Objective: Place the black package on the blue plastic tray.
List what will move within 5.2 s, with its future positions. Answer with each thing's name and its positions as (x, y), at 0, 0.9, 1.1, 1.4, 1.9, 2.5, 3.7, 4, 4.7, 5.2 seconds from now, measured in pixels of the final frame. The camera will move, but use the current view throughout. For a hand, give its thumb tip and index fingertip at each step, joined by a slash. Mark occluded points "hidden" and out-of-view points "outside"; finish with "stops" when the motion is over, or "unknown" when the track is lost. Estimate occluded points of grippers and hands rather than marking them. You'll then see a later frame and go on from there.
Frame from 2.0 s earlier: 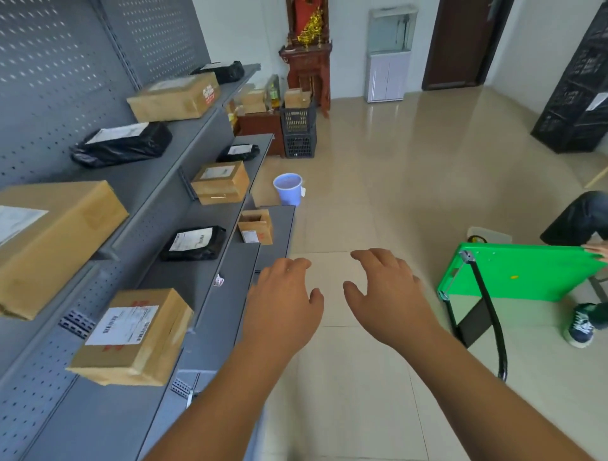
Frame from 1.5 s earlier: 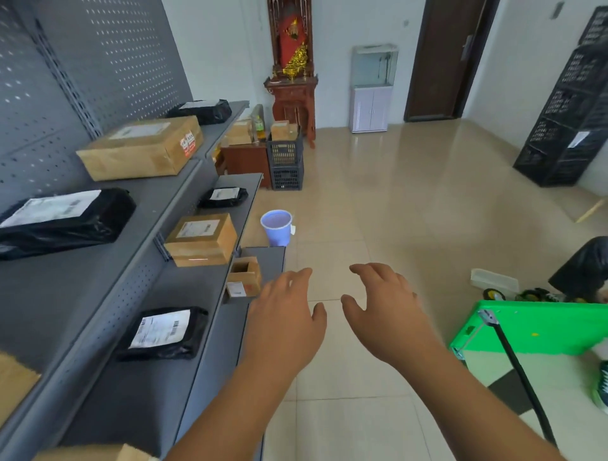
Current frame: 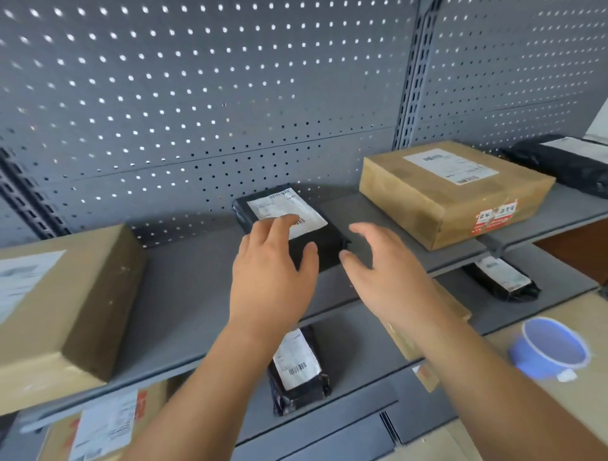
boxy black package with white label: (290, 223) (289, 234) (292, 235) (295, 225) (234, 259) outside hidden hidden hidden hidden
left hand: (309, 245)/(294, 219) (291, 233)/(284, 225) (295, 235)/(282, 227) (299, 233)/(288, 217) (246, 275)/(205, 255) unknown
right hand: (345, 249)/(350, 222) (310, 220)/(305, 209) (317, 223)/(301, 221) (320, 215)/(308, 200) (266, 250)/(254, 230) outside unknown

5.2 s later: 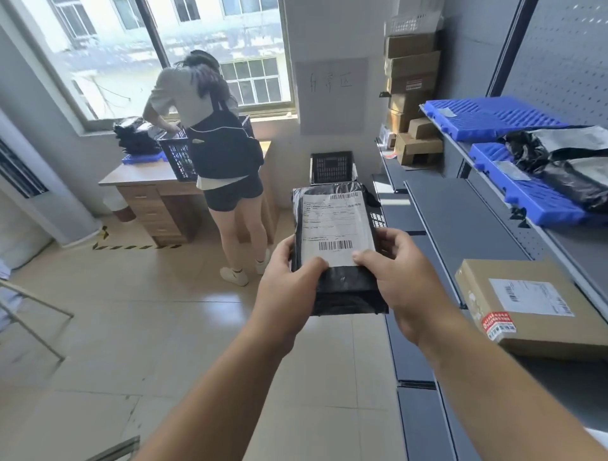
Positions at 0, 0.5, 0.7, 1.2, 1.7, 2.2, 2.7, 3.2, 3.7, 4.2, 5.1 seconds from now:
boxy black package with white label: (336, 247) (341, 176) (348, 161) (411, 128) (514, 114) (588, 134) (584, 154) (580, 146) (584, 134) (584, 134) hidden
left hand: (323, 264)/(317, 235) (320, 167)/(319, 152) (325, 148)/(329, 135) (389, 111)/(394, 100) (479, 88)/(492, 81) (540, 88)/(560, 84) (546, 104)/(567, 101) (532, 88)/(565, 75) (536, 99)/(575, 77) (511, 201)/(575, 191) unknown
right hand: (357, 249)/(367, 230) (346, 163)/(351, 154) (349, 144)/(352, 138) (409, 106)/(417, 100) (492, 89)/(511, 76) (538, 90)/(570, 80) (539, 101)/(568, 98) (545, 97)/(601, 87) (534, 116)/(588, 92) (495, 231)/(563, 237) unknown

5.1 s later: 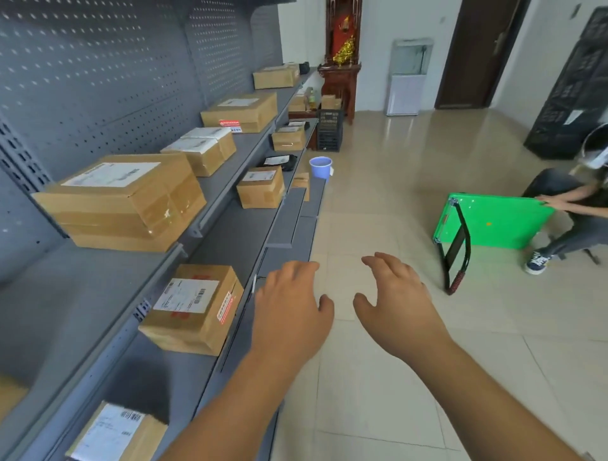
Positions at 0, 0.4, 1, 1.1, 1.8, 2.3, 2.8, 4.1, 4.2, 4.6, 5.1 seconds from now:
left hand: (325, 289)/(317, 259) (354, 213)/(352, 194) (384, 160)/(380, 148) (378, 155)/(373, 144) (358, 123)/(356, 117) (354, 114)/(351, 109) (329, 116)/(324, 113) (290, 151)/(284, 154) (288, 152)/(283, 157) (282, 160)/(281, 160) (286, 156)/(284, 158)
right hand: (358, 294)/(365, 259) (376, 225)/(385, 205) (401, 162)/(403, 150) (395, 157)/(397, 146) (370, 125)/(373, 119) (366, 114)/(366, 109) (338, 112)/(336, 110) (289, 146)/(286, 148) (287, 148)/(284, 149) (284, 155)/(280, 157) (287, 151)/(286, 149)

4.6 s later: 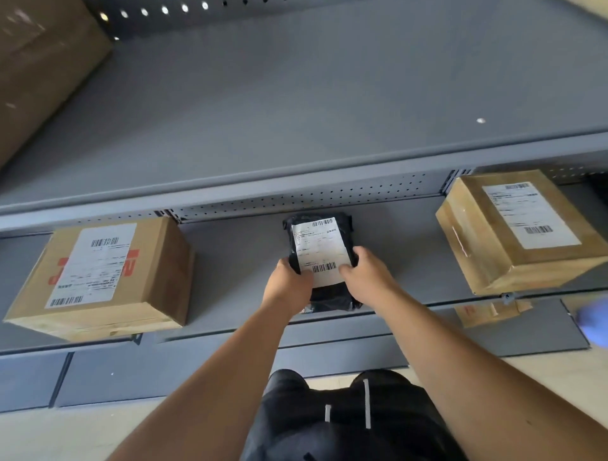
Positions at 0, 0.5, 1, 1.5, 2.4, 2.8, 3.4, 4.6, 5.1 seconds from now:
crinkled black package with white label: (321, 259) (319, 271) (305, 283) (212, 337) hidden hidden hidden hidden hidden
left hand: (303, 272)/(306, 268) (296, 281)/(303, 277) (273, 290)/(269, 286) (167, 386)/(162, 375) unknown
right hand: (344, 264)/(351, 251) (340, 274)/(338, 267) (329, 280)/(327, 267) (235, 337)/(223, 322) unknown

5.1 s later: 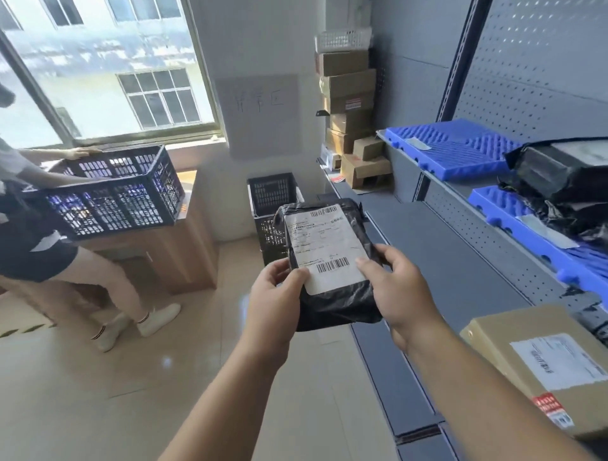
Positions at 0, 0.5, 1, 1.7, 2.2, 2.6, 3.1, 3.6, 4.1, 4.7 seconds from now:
crinkled black package with white label: (330, 262) (396, 180) (606, 161) outside outside outside outside outside outside hidden
left hand: (305, 271)/(304, 260) (370, 183)/(374, 177) (558, 164)/(567, 157) outside outside outside outside outside outside unknown
right hand: (359, 260)/(357, 250) (423, 186)/(427, 172) outside outside outside outside outside outside unknown

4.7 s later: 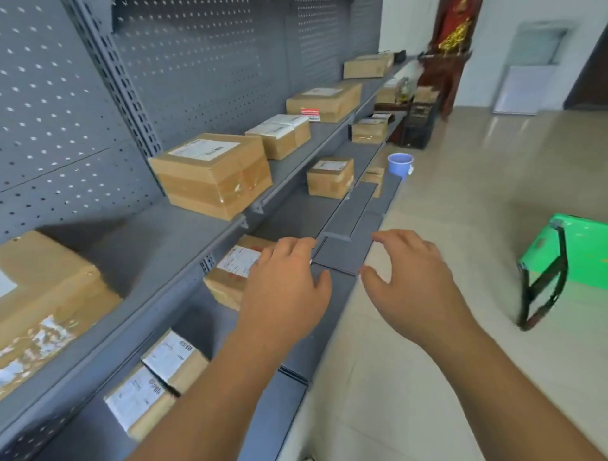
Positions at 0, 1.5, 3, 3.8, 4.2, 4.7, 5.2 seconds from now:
left hand: (322, 268)/(312, 241) (462, 131)/(458, 124) (467, 78)/(464, 75) (447, 61)/(445, 58) (433, 52)/(428, 50) (408, 46)/(403, 44) (395, 53)/(391, 52)
right hand: (365, 265)/(371, 237) (476, 132)/(482, 126) (478, 75)/(480, 73) (454, 60)/(455, 57) (438, 51)/(436, 49) (411, 44)/(407, 44) (398, 48)/(393, 51)

